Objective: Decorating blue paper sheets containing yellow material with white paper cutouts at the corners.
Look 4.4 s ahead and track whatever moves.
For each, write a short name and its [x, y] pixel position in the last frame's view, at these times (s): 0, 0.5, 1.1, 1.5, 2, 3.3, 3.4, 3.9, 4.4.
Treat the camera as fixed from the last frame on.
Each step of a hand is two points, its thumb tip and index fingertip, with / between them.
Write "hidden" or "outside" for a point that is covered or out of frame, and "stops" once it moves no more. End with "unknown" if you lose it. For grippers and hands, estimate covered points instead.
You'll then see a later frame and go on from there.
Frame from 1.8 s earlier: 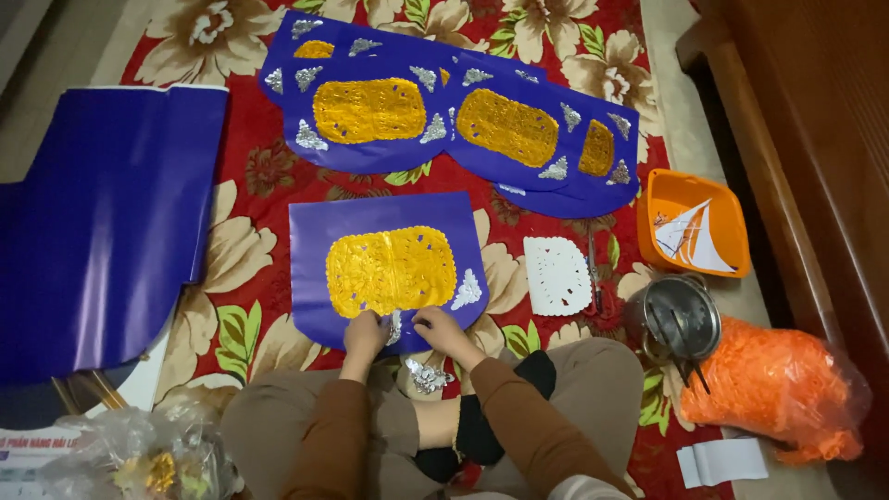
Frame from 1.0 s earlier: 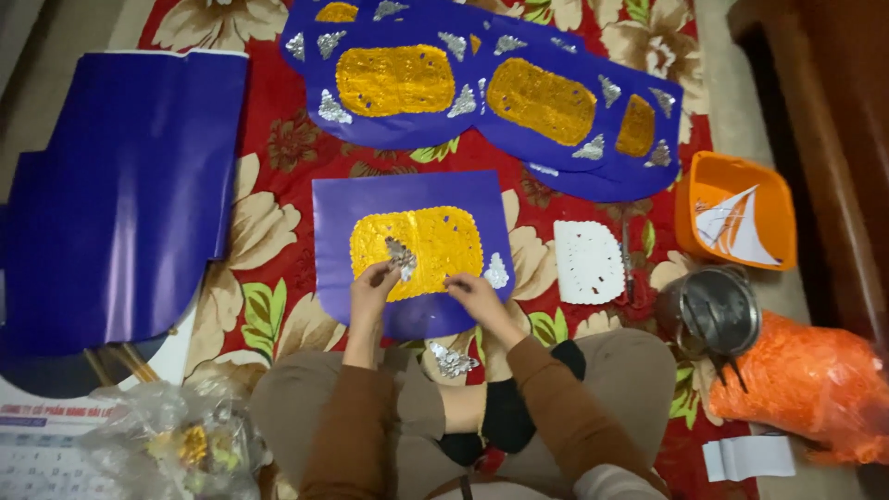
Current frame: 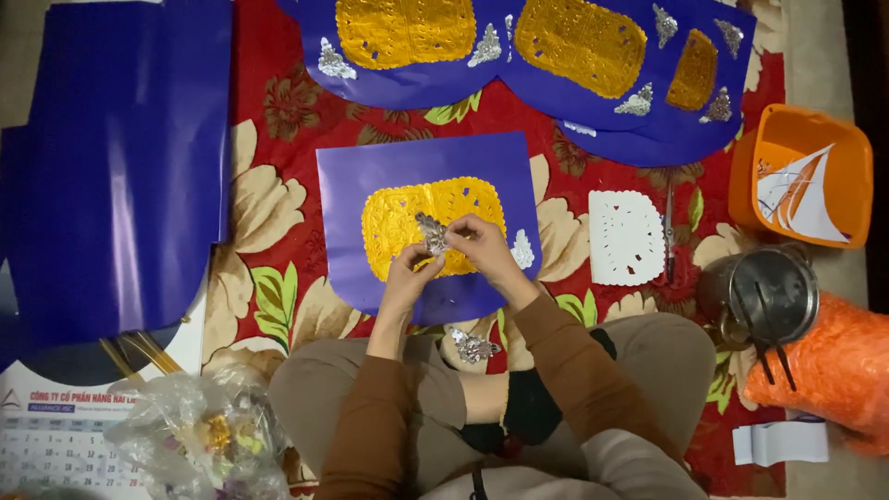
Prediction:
silver foil corner cutout: [432, 233] [441, 236] [504, 168] [499, 165] [500, 161] stops
left hand: [446, 260]/[436, 255] [444, 262]/[431, 251] [451, 279]/[443, 260] [451, 273]/[443, 259] [450, 272]/[444, 259] [448, 273]/[440, 265] [448, 273]/[439, 266] [447, 279]/[439, 271] [433, 260]/[427, 255]
right hand: [447, 237]/[447, 233] [455, 242]/[456, 237] [514, 170]/[515, 168] [508, 164]/[511, 161] [500, 142]/[504, 126] [470, 125]/[478, 90] [475, 94]/[488, 58] [497, 81]/[516, 45] [544, 166]/[549, 152]

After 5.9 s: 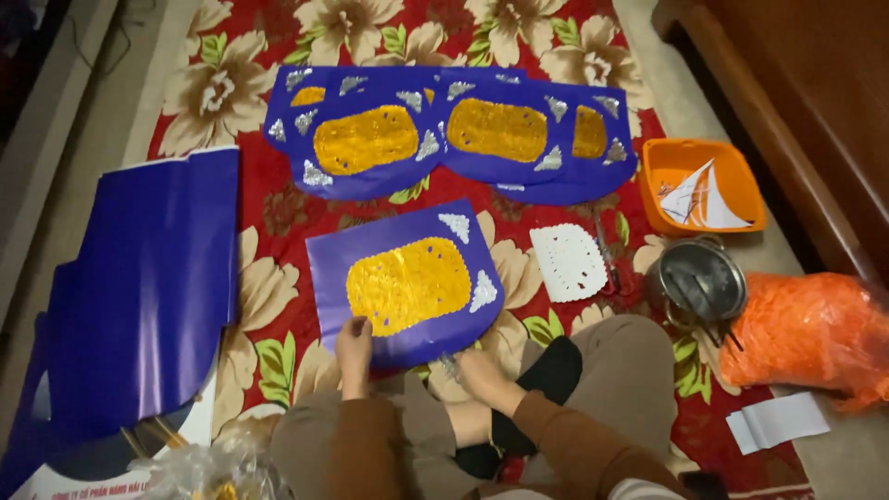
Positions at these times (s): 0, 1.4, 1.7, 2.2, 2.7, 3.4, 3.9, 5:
silver foil corner cutout: [451, 368] [459, 339] [460, 336] [454, 324] [387, 353] [422, 367] [401, 363] [346, 358]
left hand: [369, 323]/[364, 319] [387, 359]/[391, 355] [378, 350]/[382, 354] [348, 344]/[327, 339] [352, 352]/[343, 342] [355, 355]/[348, 344] [356, 357]/[350, 346] [333, 345]/[330, 348]
right hand: [456, 372]/[459, 368] [470, 342]/[471, 339] [471, 341]/[464, 323] [461, 337]/[463, 319] [391, 340]/[378, 336] [426, 373]/[414, 365] [405, 368]/[393, 362] [430, 338]/[418, 336]

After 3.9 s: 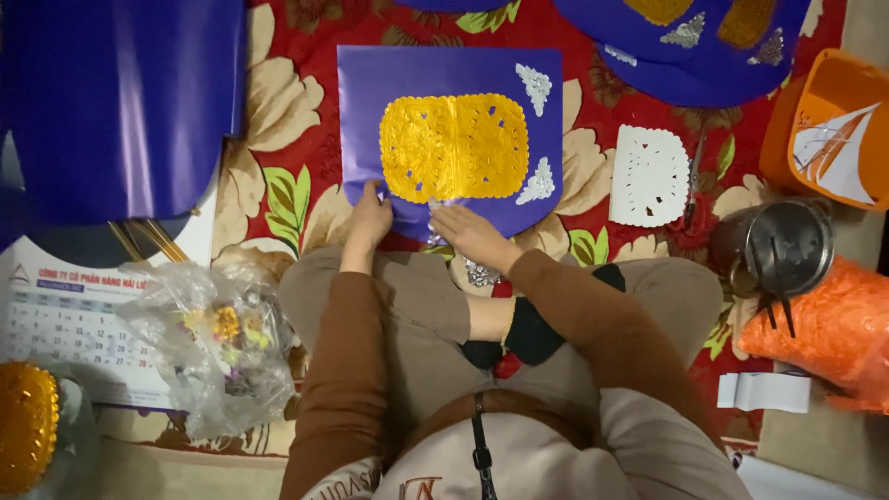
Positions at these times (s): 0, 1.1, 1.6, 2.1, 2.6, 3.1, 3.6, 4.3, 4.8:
blue paper sheet with gold foil centre: [451, 143] [457, 145] [464, 161] stops
silver foil corner cutout: [438, 222] [381, 202] [385, 191] [388, 182] [436, 201] [436, 207] [435, 214] [434, 207] [433, 203]
thin dark glue brush: [763, 289] [763, 289] [763, 289] [763, 289] [763, 289] [763, 289] [788, 263] [819, 292] [808, 280]
left hand: [386, 199]/[381, 184] [370, 184]/[364, 185] [371, 182]/[366, 179] [375, 177]/[369, 171] [429, 201]/[416, 182] [427, 202]/[418, 186] [427, 199]/[427, 196] [419, 190]/[422, 185] [427, 202]/[422, 186]
right hand: [441, 230]/[430, 220] [476, 205]/[463, 198] [480, 209]/[468, 199] [472, 241]/[458, 226] [479, 228]/[456, 206] [557, 222]/[563, 202] [774, 278]/[782, 280] [753, 310]/[764, 298] [752, 301]/[754, 293]

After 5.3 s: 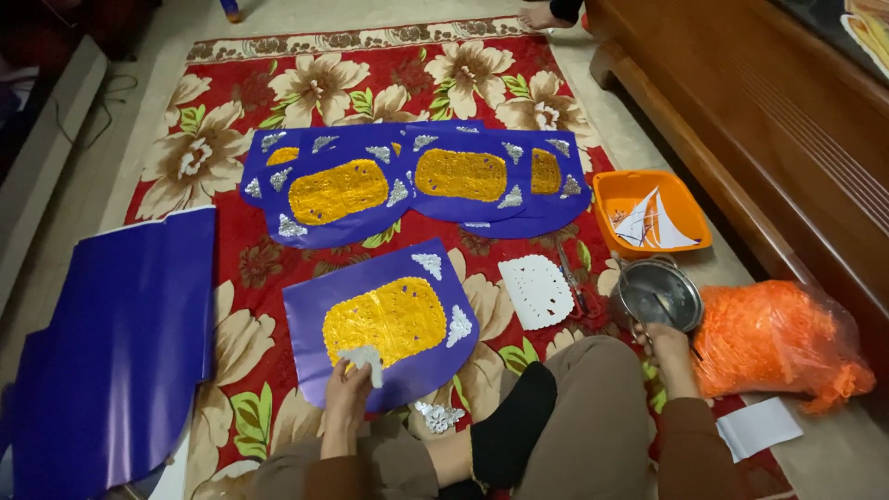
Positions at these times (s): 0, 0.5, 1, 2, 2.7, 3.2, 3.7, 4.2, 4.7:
silver foil corner cutout: [365, 362] [362, 365] [365, 365] [362, 365] [356, 367] [345, 361] [341, 367] [345, 365] [349, 367]
thin dark glue brush: [633, 317] [460, 319] [404, 362] [403, 353] [411, 355] [404, 378] [413, 389] [411, 378] [411, 368]
left hand: [363, 367]/[351, 356] [355, 370]/[343, 358] [360, 369]/[343, 350] [354, 372]/[345, 364] [346, 372]/[346, 363] [339, 366]/[340, 367] [331, 371]/[330, 365] [333, 372]/[334, 366] [339, 375]/[339, 368]
right hand: [651, 324]/[638, 326] [498, 344]/[492, 337] [439, 365]/[421, 361] [439, 362]/[423, 355] [447, 367]/[429, 359] [438, 379]/[423, 375] [452, 393]/[436, 386] [450, 387]/[435, 380] [446, 379]/[430, 372]

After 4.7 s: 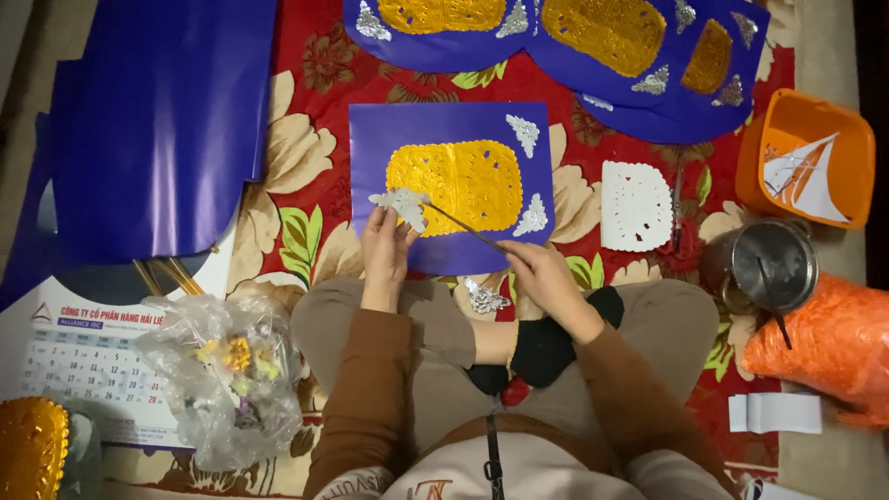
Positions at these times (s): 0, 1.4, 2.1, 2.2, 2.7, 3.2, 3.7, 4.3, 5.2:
silver foil corner cutout: [401, 206] [419, 211] [469, 264] [461, 264] [406, 224] [396, 234] [396, 231] stops
thin dark glue brush: [467, 228] [772, 273] [763, 292] stops
left hand: [389, 211]/[390, 203] [408, 215]/[406, 209] [458, 262]/[467, 259] [450, 259]/[460, 261] [375, 202]/[387, 189] [387, 228]/[387, 214] [389, 230]/[388, 220] [388, 233]/[377, 221] [360, 210]/[352, 212]
right hand: [511, 261]/[496, 247] [778, 309]/[787, 309] [490, 236]/[481, 224] [474, 241]/[464, 233] [416, 232]/[420, 231] [407, 242]/[408, 242] [406, 242]/[409, 243] [404, 245]/[410, 234] [387, 267]/[379, 231]

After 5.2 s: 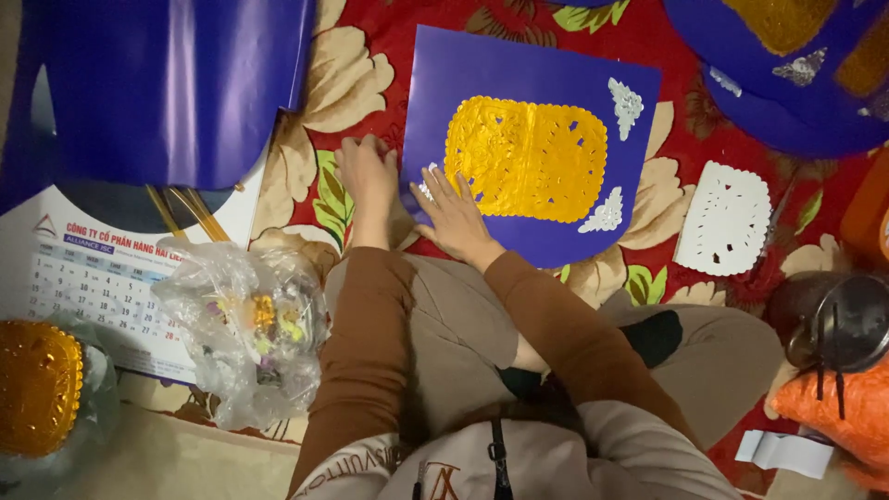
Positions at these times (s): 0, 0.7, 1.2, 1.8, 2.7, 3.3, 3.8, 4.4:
left hand: [393, 153]/[382, 155] [419, 187]/[398, 170] [422, 175]/[391, 158] [410, 156]/[389, 147] [521, 219]/[518, 210] [523, 226]/[519, 216] [518, 232]/[515, 221] [518, 221]/[512, 210]
right hand: [413, 227]/[411, 183] [434, 195]/[437, 156] [445, 210]/[442, 176] [537, 295]/[538, 290] [533, 287]/[539, 273] [517, 283]/[527, 266] [517, 272]/[526, 255] [548, 267]/[550, 264]

